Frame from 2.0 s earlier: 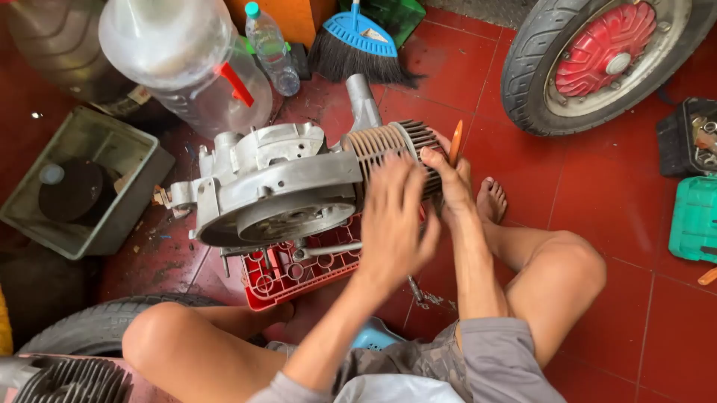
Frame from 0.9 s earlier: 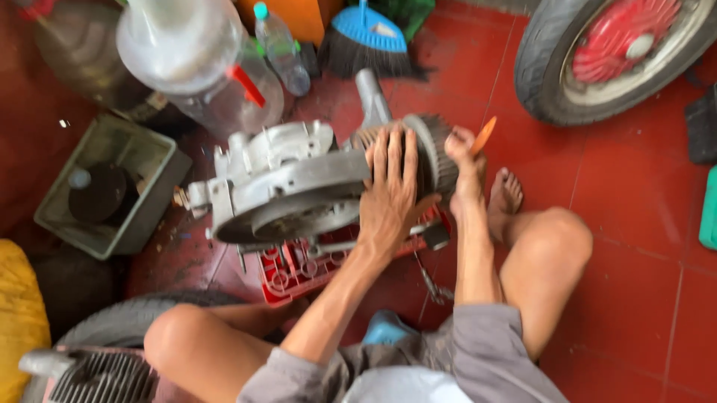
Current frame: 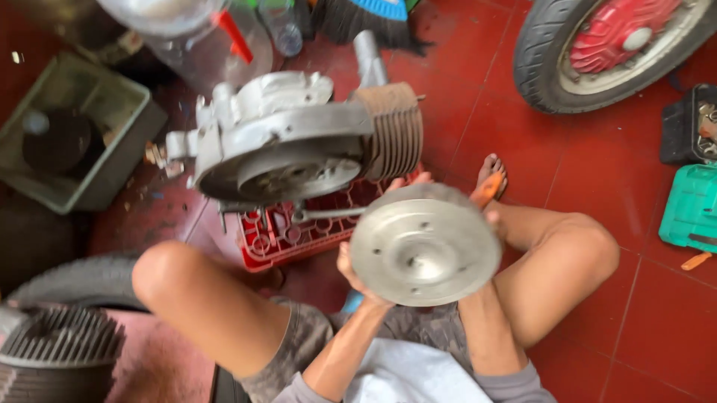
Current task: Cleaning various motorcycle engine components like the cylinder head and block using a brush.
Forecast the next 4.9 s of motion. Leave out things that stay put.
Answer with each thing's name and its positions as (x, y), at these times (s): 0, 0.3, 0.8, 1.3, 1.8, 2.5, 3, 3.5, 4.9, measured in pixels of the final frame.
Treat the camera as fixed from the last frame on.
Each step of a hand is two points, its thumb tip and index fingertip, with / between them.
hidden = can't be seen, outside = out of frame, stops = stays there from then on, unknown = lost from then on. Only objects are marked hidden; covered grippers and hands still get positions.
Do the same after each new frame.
round finned metal cylinder head: (425, 246) (350, 256) (349, 251) (349, 250) (354, 252) (369, 257) (374, 256) (375, 252) (382, 250)
orange-handled paintbrush: (484, 194) (429, 226) (412, 239) (393, 240) (361, 294) (391, 291) (419, 271) (364, 296) (342, 365)
left hand: (382, 222)/(404, 171) (316, 242)/(344, 195) (304, 233)/(336, 197) (302, 234)/(337, 204) (307, 238)/(345, 213) (315, 243)/(354, 227) (322, 246)/(360, 234) (336, 246)/(374, 238) (307, 261)/(341, 256)
right hand: (479, 211)/(455, 193) (418, 227)/(404, 219) (386, 233)/(387, 212) (366, 232)/(372, 216) (340, 261)/(339, 253) (364, 284)/(365, 277) (385, 274)/(386, 268) (364, 272)/(351, 264) (321, 368)/(323, 354)

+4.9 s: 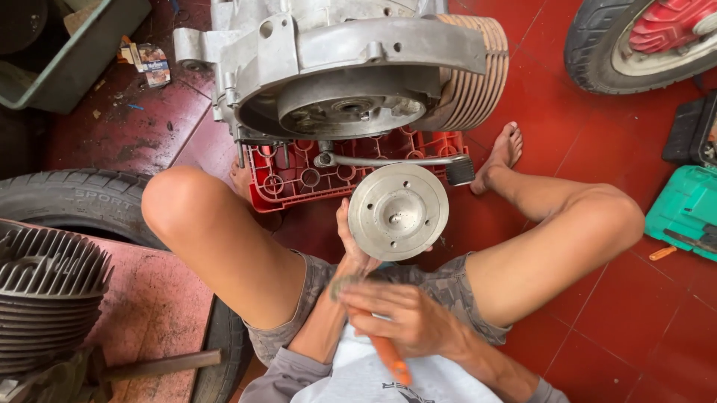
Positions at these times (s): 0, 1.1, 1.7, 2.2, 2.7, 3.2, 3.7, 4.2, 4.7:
round finned metal cylinder head: (398, 212) (391, 208) (398, 214) (405, 217) (425, 213) outside outside outside outside
orange-handled paintbrush: (375, 334) (451, 250) (458, 250) (434, 266) (479, 270) hidden outside outside outside
left hand: (317, 213)/(352, 211) (352, 195)/(394, 195) (339, 201)/(383, 199) (345, 196)/(390, 195) (356, 177)/(419, 169) outside outside outside outside
right hand: (355, 336)/(353, 320) (436, 232)/(434, 230) (432, 231)/(433, 228) (410, 254)/(412, 252) (439, 258)/(441, 260) unknown

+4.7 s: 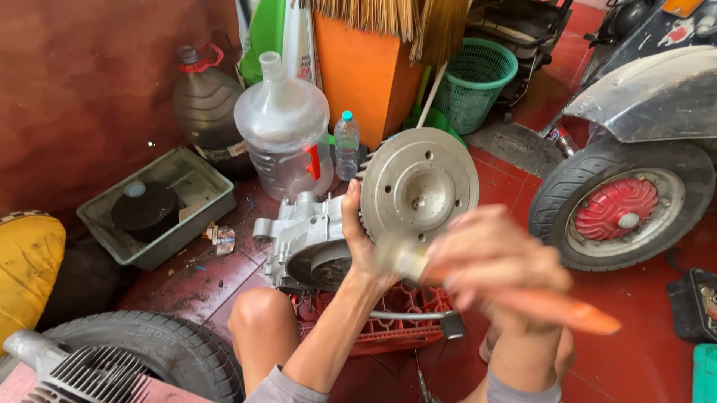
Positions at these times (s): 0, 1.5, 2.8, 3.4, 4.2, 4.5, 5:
round finned metal cylinder head: (419, 188) (421, 201) (443, 222) (456, 215) (438, 216) (437, 208) (430, 205)
orange-handled paintbrush: (493, 289) (562, 264) (590, 228) (480, 291) (489, 261) (519, 323) (549, 237)
left hand: (355, 184)/(379, 180) (350, 191)/(396, 173) (372, 202)/(428, 187) (381, 206)/(419, 209) (385, 196)/(425, 192) (371, 190)/(409, 191) (368, 186)/(416, 178)
right hand: (612, 328)/(452, 294) (530, 279)/(516, 281) (580, 221)/(612, 227) (480, 317)/(451, 295) (466, 250)/(464, 245) (528, 346)/(474, 326) (521, 235)/(541, 230)

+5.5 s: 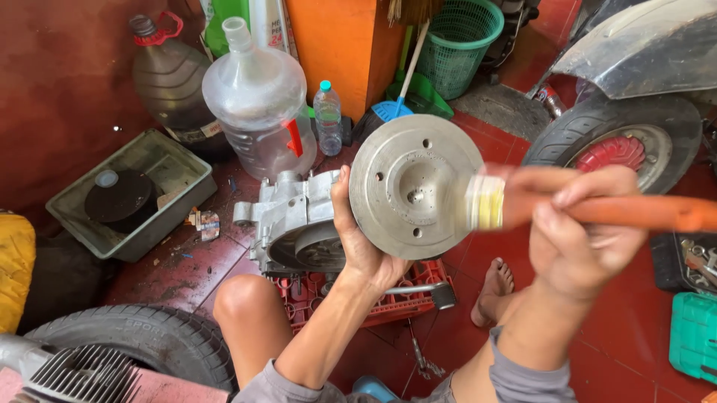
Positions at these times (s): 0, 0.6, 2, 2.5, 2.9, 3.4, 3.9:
round finned metal cylinder head: (416, 186) (436, 287) (373, 294) (388, 301) (389, 303) (377, 304) (402, 329)
orange-handled paintbrush: (571, 208) (614, 229) (495, 329) (540, 336) (485, 352) (531, 357) (487, 281)
left hand: (343, 169)/(390, 161) (368, 245)/(433, 248) (326, 281)/(377, 270) (346, 284)/(391, 280) (348, 285)/(390, 274) (343, 286)/(389, 277) (373, 300)/(415, 287)
right hand: (547, 210)/(569, 194) (624, 231)/(623, 204) (475, 318)/(436, 286) (537, 312)/(505, 299) (484, 336)/(473, 347) (533, 352)/(509, 345) (480, 306)/(461, 321)

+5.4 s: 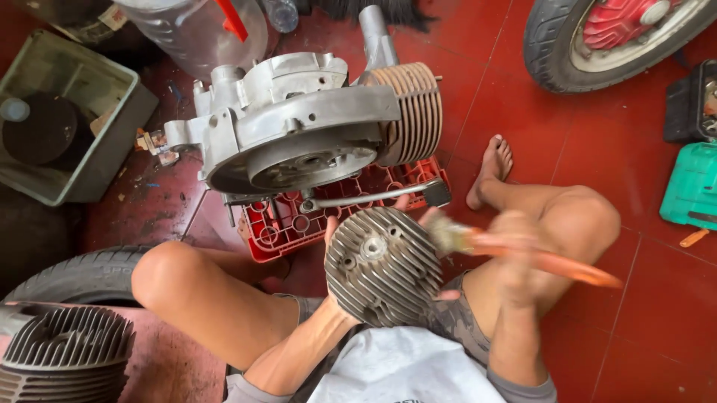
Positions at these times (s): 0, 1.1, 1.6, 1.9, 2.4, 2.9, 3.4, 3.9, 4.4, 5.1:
round finned metal cylinder head: (382, 266) (376, 244) (381, 247) (387, 245) (410, 261) (525, 276) (587, 297) (553, 285) (526, 274) (537, 253)
orange-handled paintbrush: (521, 255) (470, 310) (519, 308) (479, 332) (569, 302) (639, 363) (642, 359) (572, 314) (532, 297) (569, 194)
left hand: (332, 212)/(404, 194) (329, 213)/(398, 193) (336, 211)/(408, 197) (347, 213)/(420, 204) (385, 213)/(449, 205) (494, 215)/(549, 216) (596, 252)/(611, 270) (536, 260)/(524, 254) (539, 273)/(538, 265) (528, 245)/(547, 236)
right hand: (527, 251)/(503, 262) (450, 326)/(441, 299) (533, 296)/(503, 297) (527, 333)/(498, 321) (552, 279)/(533, 270) (572, 327)/(627, 299) (601, 333)/(631, 340) (555, 292)/(572, 307) (517, 277)/(529, 293) (624, 204)/(624, 200)

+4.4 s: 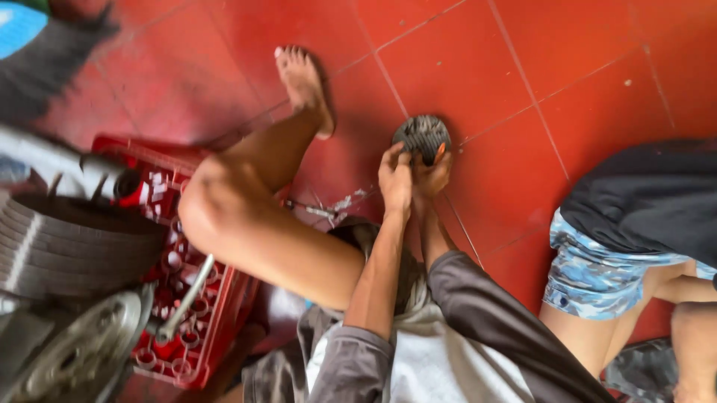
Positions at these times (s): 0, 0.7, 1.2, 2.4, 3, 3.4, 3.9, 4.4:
round finned metal cylinder head: (422, 138) (350, 185) (350, 185) hidden hidden hidden hidden hidden
orange-handled paintbrush: (440, 154) (322, 99) (2, 163) outside outside outside outside (40, 137)
left hand: (406, 156)/(402, 145) (247, 289)/(259, 257) (129, 316)/(138, 297) (101, 321)/(44, 308) (141, 305)/(53, 300) (131, 313)/(37, 317) (142, 308)/(92, 290) (149, 302)/(131, 284)
right hand: (415, 151)/(436, 152) (363, 64)/(362, 56) outside/(7, 159) outside outside outside outside/(12, 176) outside/(32, 182)

